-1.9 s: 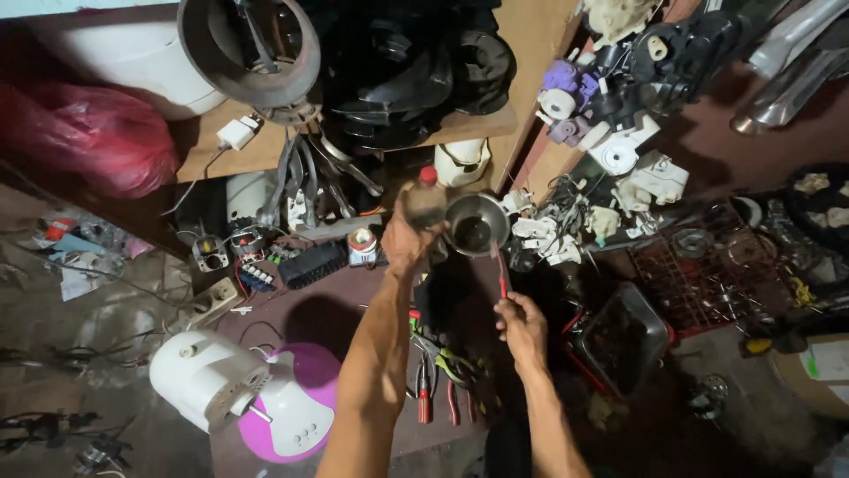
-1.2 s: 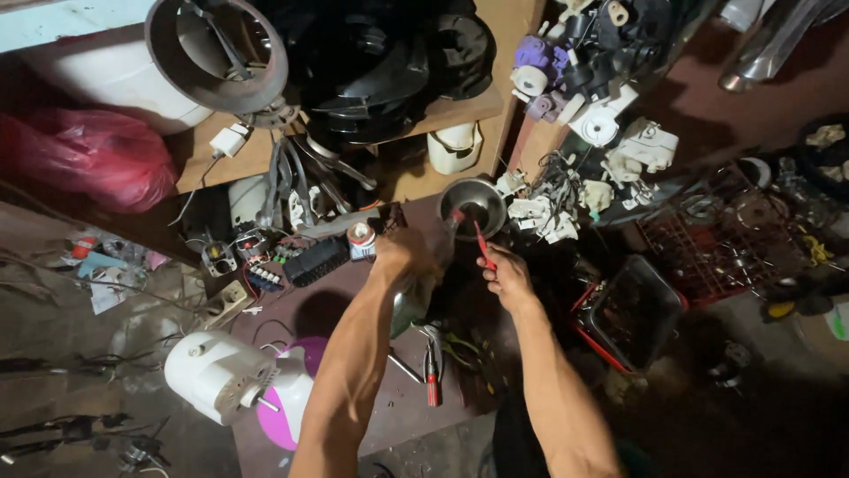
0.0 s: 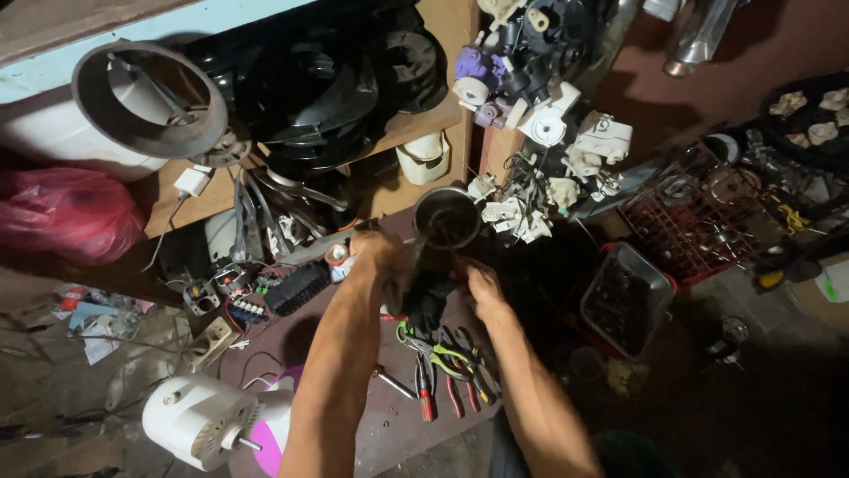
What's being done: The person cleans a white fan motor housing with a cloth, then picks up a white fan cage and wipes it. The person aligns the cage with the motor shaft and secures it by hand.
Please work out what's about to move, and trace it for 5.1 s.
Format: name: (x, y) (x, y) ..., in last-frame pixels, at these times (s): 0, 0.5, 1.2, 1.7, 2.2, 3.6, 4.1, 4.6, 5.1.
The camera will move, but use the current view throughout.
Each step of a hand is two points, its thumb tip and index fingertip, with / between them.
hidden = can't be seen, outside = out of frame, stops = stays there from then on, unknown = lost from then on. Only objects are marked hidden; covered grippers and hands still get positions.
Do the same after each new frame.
clear plastic bottle with red cap: (413, 263) (415, 266) (369, 269) (354, 291) (207, 440) stops
red toothbrush: (452, 250) (454, 251) (460, 243) (485, 226) (290, 323) hidden (148, 441) outside (155, 417)
left hand: (408, 245)/(391, 245) (404, 242)/(383, 237) (378, 285)/(354, 259) (388, 306)/(343, 276) outside outside outside outside outside
right hand: (460, 261)/(456, 257) (461, 259)/(457, 260) (470, 257)/(465, 246) (490, 233)/(493, 245) (314, 343)/(303, 320) (155, 431)/(169, 426) (157, 425)/(164, 417) (107, 468)/(128, 456) (168, 391)/(164, 392)

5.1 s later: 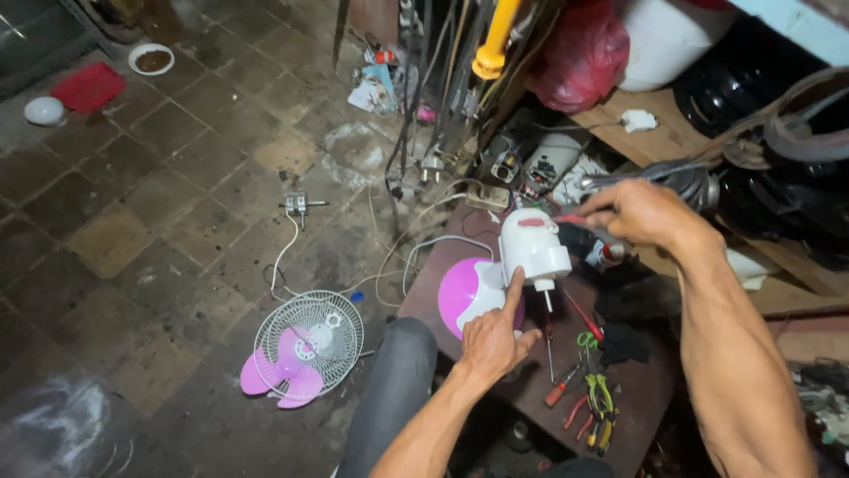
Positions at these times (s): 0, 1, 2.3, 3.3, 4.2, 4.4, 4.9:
red toothbrush: (554, 220) (553, 226) (576, 250) (543, 243) (516, 218) (543, 234) (551, 204)
off-white cloth: hidden hidden (539, 347) (549, 337) (550, 329) stops
left hand: (535, 334)/(517, 267) (536, 335)/(520, 268) (556, 306)/(517, 263) (570, 271)/(514, 286) (558, 266)/(482, 270) (562, 260)/(479, 266) (567, 265)/(484, 266)
right hand: (598, 224)/(577, 216) (582, 231)/(573, 227) (592, 274)/(587, 258) (570, 245)/(560, 247) (540, 205)/(542, 209) (566, 226)/(562, 226) (572, 206)/(565, 207)

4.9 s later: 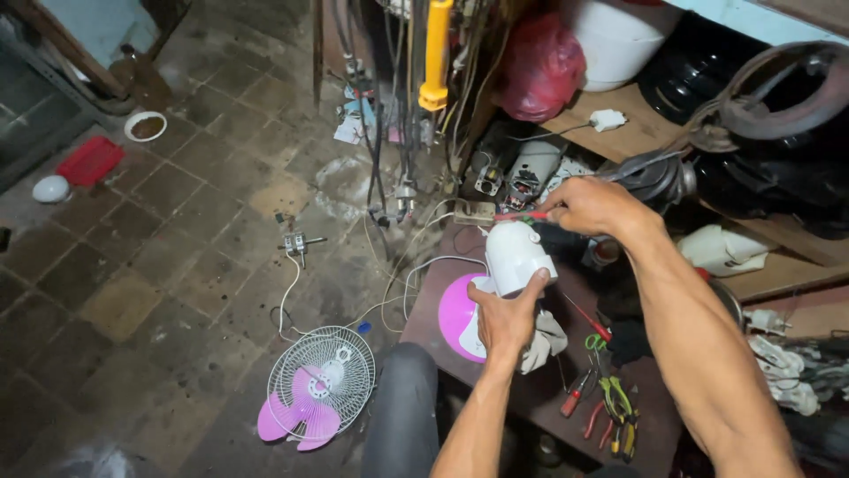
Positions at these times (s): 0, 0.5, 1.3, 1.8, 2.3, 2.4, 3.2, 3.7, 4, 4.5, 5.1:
red toothbrush: (527, 215) (536, 234) (563, 252) (540, 231) (519, 240) (519, 218) (523, 231) (546, 250) (523, 227) (562, 254) (546, 236)
right hand: (546, 214)/(541, 216) (563, 240)/(554, 235) (577, 263)/(573, 251) (567, 231)/(554, 225) (543, 232)/(532, 233) (546, 219)/(535, 218) (550, 221)/(541, 230) (573, 252)/(564, 247) (544, 230)/(535, 229) (579, 270)/(570, 260) (566, 250)/(556, 240)

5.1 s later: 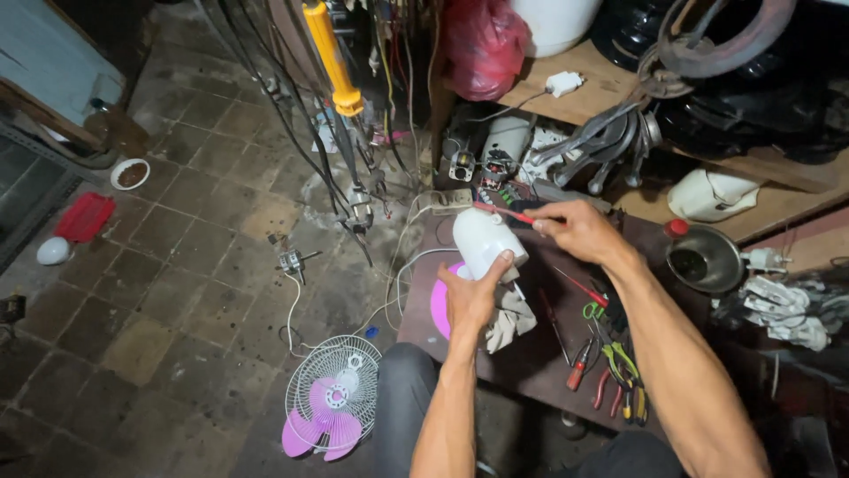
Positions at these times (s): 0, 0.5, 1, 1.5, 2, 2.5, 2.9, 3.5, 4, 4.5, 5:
red toothbrush: (512, 214) (595, 263) (704, 292) (683, 275) stops
off-white cloth: (509, 319) (501, 327) (442, 369) (516, 350) (548, 200) (441, 253) (438, 179) (449, 205) (484, 265) (516, 232) (485, 205)
white fan motor housing on pink base: (482, 258) (482, 255) (483, 265) (483, 265) (483, 261) (480, 277) (483, 256) (484, 255) (477, 284) (482, 254) (472, 274)
left hand: (516, 253)/(443, 262) (487, 267)/(433, 275) (415, 339)/(449, 332) (472, 344)/(511, 322) (541, 256)/(459, 271) (532, 258)/(467, 263) (530, 256)/(457, 259) (530, 261)/(463, 259) (515, 279)/(475, 275) (535, 257)/(464, 259) (512, 275)/(462, 266)
right hand: (534, 224)/(523, 216) (601, 287)/(602, 271) (698, 312)/(705, 295) (524, 375)/(528, 336) (546, 223)/(560, 198) (457, 253)/(447, 256) (439, 181)/(436, 161) (443, 218)/(450, 203) (467, 262)/(465, 258) (521, 219)/(499, 223) (467, 265)/(468, 252)

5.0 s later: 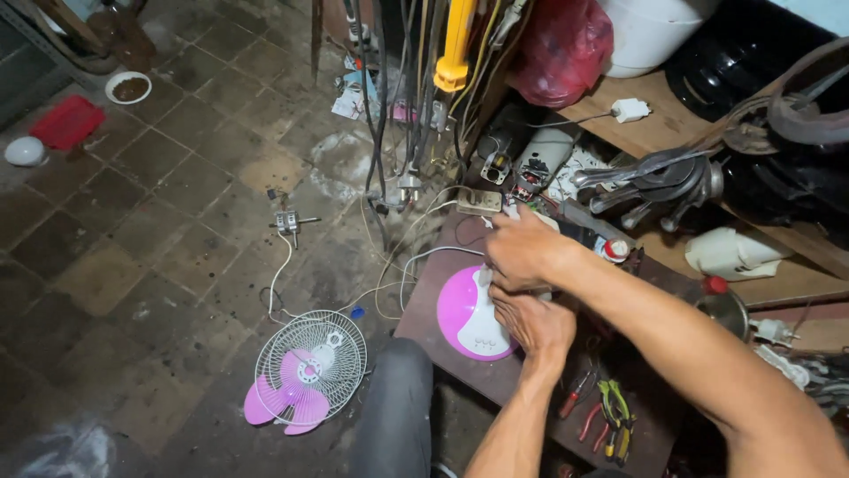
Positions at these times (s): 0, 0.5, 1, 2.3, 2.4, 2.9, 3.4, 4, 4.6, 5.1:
off-white cloth: (531, 223) (505, 214) (543, 237) (556, 247) (556, 218) (503, 221) (496, 231) (571, 252) (541, 243) (568, 248)
white fan motor housing on pink base: (496, 289) (518, 269) (515, 270) (518, 272) (518, 271) (504, 277) (520, 272) (523, 270) (524, 277) (524, 269)
left hand: (543, 302)/(492, 280) (570, 290)/(502, 272) (568, 289)/(503, 274) (568, 296)/(505, 277) (568, 293)/(503, 276) (548, 302)/(498, 281) (570, 298)/(505, 275) stops
right hand: (497, 280)/(500, 266) (518, 211)/(510, 215) (542, 218)/(531, 233) (527, 214)/(544, 208) (537, 185)/(558, 181) (472, 274)/(480, 271) (499, 212)/(501, 223) (566, 239)/(563, 219) (544, 240)/(532, 238) (567, 265)/(569, 249)

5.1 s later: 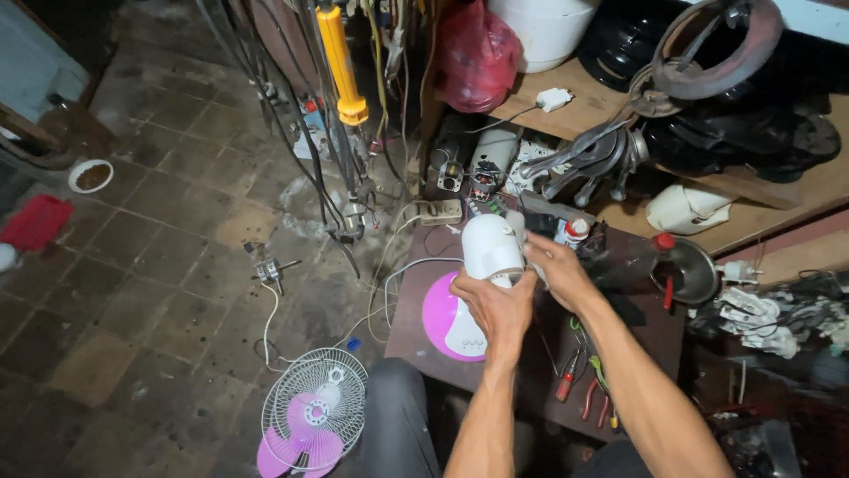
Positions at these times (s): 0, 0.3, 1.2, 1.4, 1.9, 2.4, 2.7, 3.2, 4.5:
off-white cloth: (520, 234) (520, 212) (520, 249) (535, 279) (533, 313) (461, 391) (444, 295) (461, 325) (508, 472)
white fan motor housing on pink base: (486, 263) (483, 265) (484, 263) (483, 262) (480, 267) (479, 273) (476, 267) (468, 270) (492, 290)
left hand: (531, 276)/(470, 270) (525, 283)/(474, 275) (528, 278)/(471, 271) (529, 281)/(471, 272) (535, 279)/(467, 276) (453, 372)/(452, 360) (429, 282)/(420, 283) (460, 284)/(464, 277) (480, 459)/(504, 474)
right hand: (523, 250)/(522, 234) (490, 245)/(480, 247) (506, 239)/(501, 242) (528, 262)/(525, 252) (540, 294)/(537, 285) (492, 390)/(478, 377) (497, 284)/(527, 238) (470, 277)/(501, 237) outside/(517, 452)

